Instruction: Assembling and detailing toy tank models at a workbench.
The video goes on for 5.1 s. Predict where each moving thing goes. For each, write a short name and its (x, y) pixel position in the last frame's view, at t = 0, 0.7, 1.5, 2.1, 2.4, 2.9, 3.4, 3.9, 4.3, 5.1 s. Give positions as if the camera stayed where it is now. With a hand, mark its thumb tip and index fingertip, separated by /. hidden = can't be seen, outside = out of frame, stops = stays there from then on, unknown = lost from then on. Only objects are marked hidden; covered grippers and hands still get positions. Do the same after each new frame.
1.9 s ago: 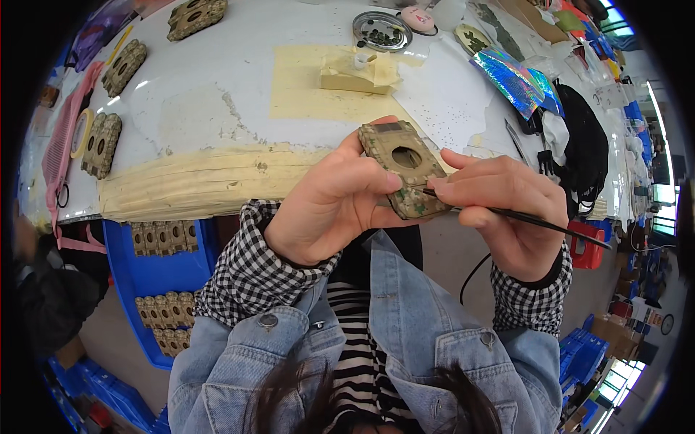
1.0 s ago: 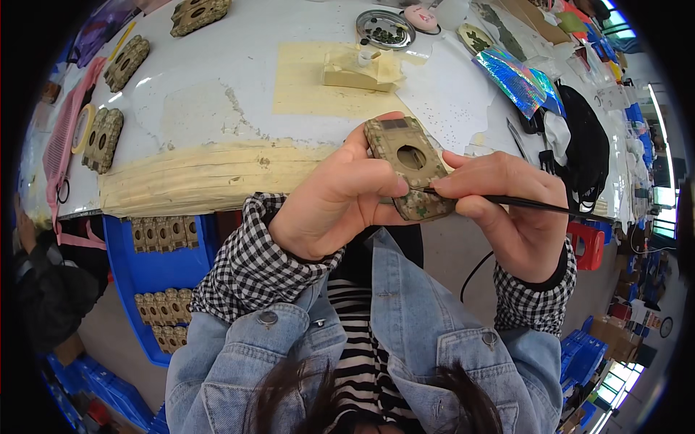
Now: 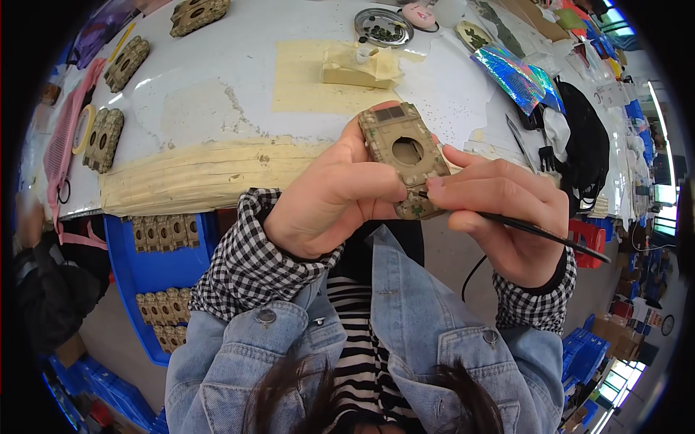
black tweezers: (515, 224) (506, 236) (503, 238) (513, 202) (512, 207) (507, 212) (506, 206) (500, 217) stops
left hand: (402, 186)/(407, 114) (395, 188)/(411, 114) (395, 187)/(408, 116) (402, 176)/(408, 112) (397, 170)/(408, 111) (399, 171)/(404, 107) (398, 176)/(403, 109) (393, 181)/(402, 109) (393, 179)/(404, 110) (388, 166)/(403, 111)
right hand: (446, 228)/(442, 194) (436, 242)/(434, 197) (432, 239)/(431, 196) (472, 202)/(453, 175) (462, 205)/(451, 179) (454, 205)/(446, 182) (444, 197)/(444, 178) (445, 201)/(437, 185) (436, 208)/(440, 181) (435, 212)/(437, 179)

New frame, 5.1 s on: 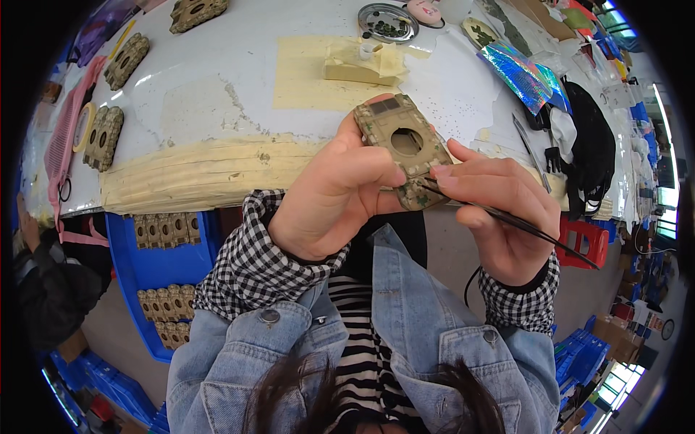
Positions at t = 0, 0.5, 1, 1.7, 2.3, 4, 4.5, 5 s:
black tweezers: (510, 219) (511, 213) (510, 208) (510, 201) (510, 195) (507, 200) stops

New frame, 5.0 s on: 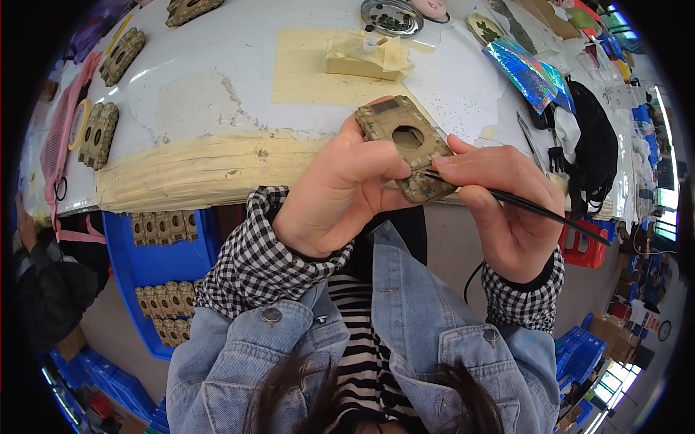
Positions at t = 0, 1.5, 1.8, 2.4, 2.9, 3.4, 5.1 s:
camouflage toy tank hull: (407, 150) (408, 149) (415, 143) (411, 131) (405, 130) stops
black tweezers: (517, 201) (519, 206) (533, 186) (537, 143) (536, 155) stops
left hand: (406, 161)/(417, 109) (404, 159)/(418, 108) (401, 145)/(424, 107) (379, 110)/(418, 108) (375, 117)/(406, 101) (381, 118)/(397, 98) (378, 116)/(402, 96)
right hand: (462, 190)/(452, 171) (462, 195)/(453, 171) (490, 176)/(475, 154) (534, 135)/(489, 116) (509, 142)/(475, 129) (498, 145)/(472, 133) (492, 148)/(471, 131)

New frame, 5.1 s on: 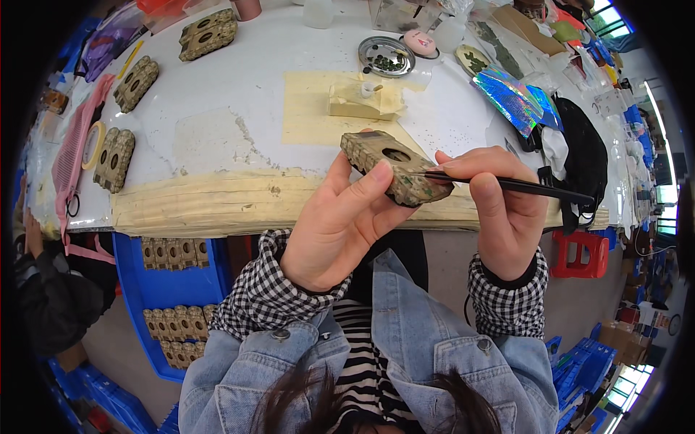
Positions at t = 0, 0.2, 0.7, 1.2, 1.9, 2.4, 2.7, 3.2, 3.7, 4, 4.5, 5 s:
camouflage toy tank hull: (396, 167) (393, 167) (386, 166) (379, 165) (262, 143) stops
black tweezers: (509, 184) (509, 184) (507, 184) (508, 174) (489, 169) (468, 237) (422, 242) (398, 246) (391, 248) (390, 248) (392, 248) (382, 244)
silver craft knife: (514, 150) (514, 150) (514, 150) (514, 150) (514, 150) (514, 150) (514, 150) (522, 173) (470, 225) (455, 227) (460, 220) (453, 225)
right hand: (471, 180)/(453, 167) (471, 180)/(453, 167) (472, 179)/(454, 166) (503, 166)/(465, 152) (512, 160)/(465, 140) (457, 241)/(465, 202) (432, 265)/(422, 222) (523, 176)/(524, 161) (455, 233)/(456, 200) (437, 236)/(432, 205) (445, 226)/(441, 195) (437, 232)/(434, 200)

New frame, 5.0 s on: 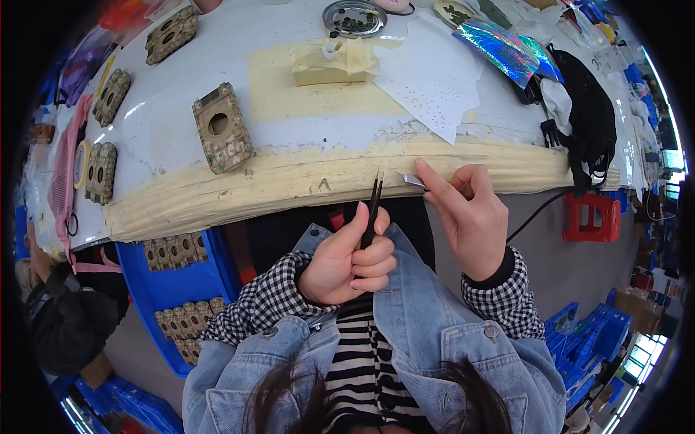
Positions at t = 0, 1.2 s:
silver craft knife: (439, 189) (423, 185)
right hand: (432, 198)/(423, 163) (422, 195)/(407, 160)

